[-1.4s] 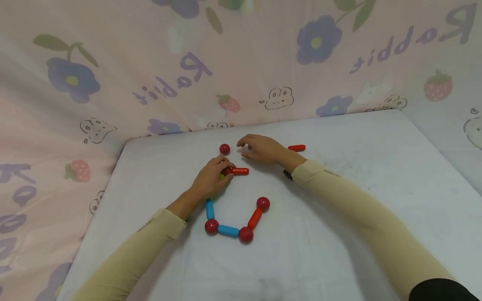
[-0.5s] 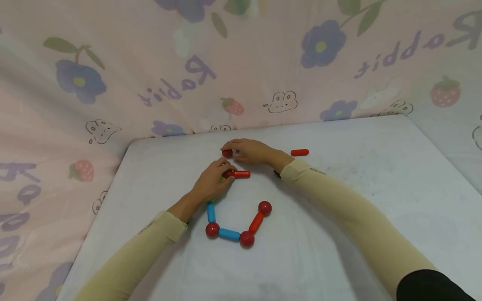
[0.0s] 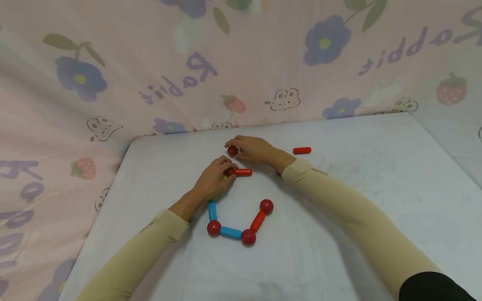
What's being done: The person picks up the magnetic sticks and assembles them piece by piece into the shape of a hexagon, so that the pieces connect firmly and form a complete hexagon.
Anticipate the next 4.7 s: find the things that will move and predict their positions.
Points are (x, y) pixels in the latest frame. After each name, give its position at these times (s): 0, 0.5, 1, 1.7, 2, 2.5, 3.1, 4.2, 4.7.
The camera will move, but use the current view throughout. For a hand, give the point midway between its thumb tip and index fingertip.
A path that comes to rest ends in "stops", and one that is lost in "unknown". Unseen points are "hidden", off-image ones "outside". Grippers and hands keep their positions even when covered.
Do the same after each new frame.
red magnetic ball: (233, 150) (239, 152) (247, 157) (252, 166) stops
red magnetic stick: (302, 150) (302, 150) (302, 150) (302, 150) (302, 150) (302, 150) (302, 150) (302, 151) (289, 149)
multicolored chain of magnetic sticks and balls: (214, 228) (214, 233) (213, 233) (213, 233) (214, 233) (214, 233) (228, 227) (276, 224) (276, 224)
left hand: (238, 173) (237, 176) (236, 174) (236, 174) (236, 174) (236, 174) (236, 175) (245, 167) (252, 168)
right hand: (233, 152) (241, 152) (249, 160) (254, 168) (253, 171) (253, 194) (270, 183) (304, 152) (290, 153)

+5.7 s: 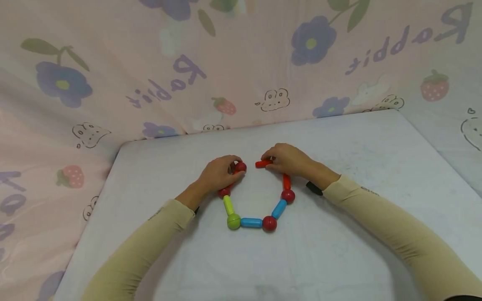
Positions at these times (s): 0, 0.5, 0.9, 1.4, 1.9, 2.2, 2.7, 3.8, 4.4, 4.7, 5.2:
red magnetic ball: (241, 168) (240, 168) (240, 168) (240, 168) (240, 168) (239, 168) (240, 167) (241, 168) (241, 169) (246, 168) (254, 164)
red magnetic stick: (264, 164) (257, 164) (254, 168) (254, 167) (254, 167) (253, 167) (254, 166) (255, 169) (256, 168) (260, 167) (268, 167)
left hand: (245, 169) (244, 170) (245, 170) (244, 170) (244, 170) (244, 170) (244, 170) (245, 170) (243, 169) (234, 179) (237, 215)
right hand: (267, 164) (259, 166) (257, 169) (275, 165) (286, 168) (286, 168) (285, 167) (272, 165) (271, 166) (277, 166) (285, 169)

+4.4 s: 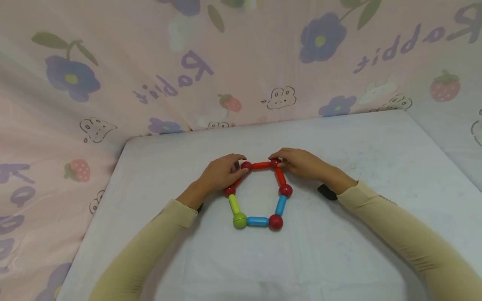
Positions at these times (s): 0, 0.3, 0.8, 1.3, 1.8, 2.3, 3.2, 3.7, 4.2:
red magnetic ball: (246, 167) (251, 166) (260, 162) stops
red magnetic stick: (261, 166) (266, 165) (274, 165) stops
multicolored chain of magnetic sticks and balls: (276, 222) (276, 222) (270, 222) (252, 215) (247, 211) (241, 207) stops
left hand: (248, 167) (239, 177) (242, 212) (231, 200) (224, 197) (219, 192) stops
right hand: (277, 164) (283, 164) (291, 168) (289, 169) (289, 170) (288, 172) stops

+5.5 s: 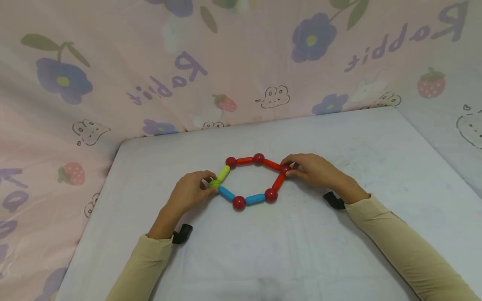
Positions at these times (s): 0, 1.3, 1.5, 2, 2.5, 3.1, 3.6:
red magnetic ball: (259, 158) (269, 152) stops
red magnetic stick: (273, 165) (282, 158) (281, 157) stops
multicolored chain of magnetic sticks and balls: (239, 202) (246, 192) (245, 193) (244, 195) (245, 197) stops
left hand: (218, 187) (227, 174) (227, 175) (228, 175) (229, 176) (234, 178) (234, 176)
right hand: (287, 171) (297, 166) (296, 167) (292, 168) (287, 171) (288, 169) (289, 168)

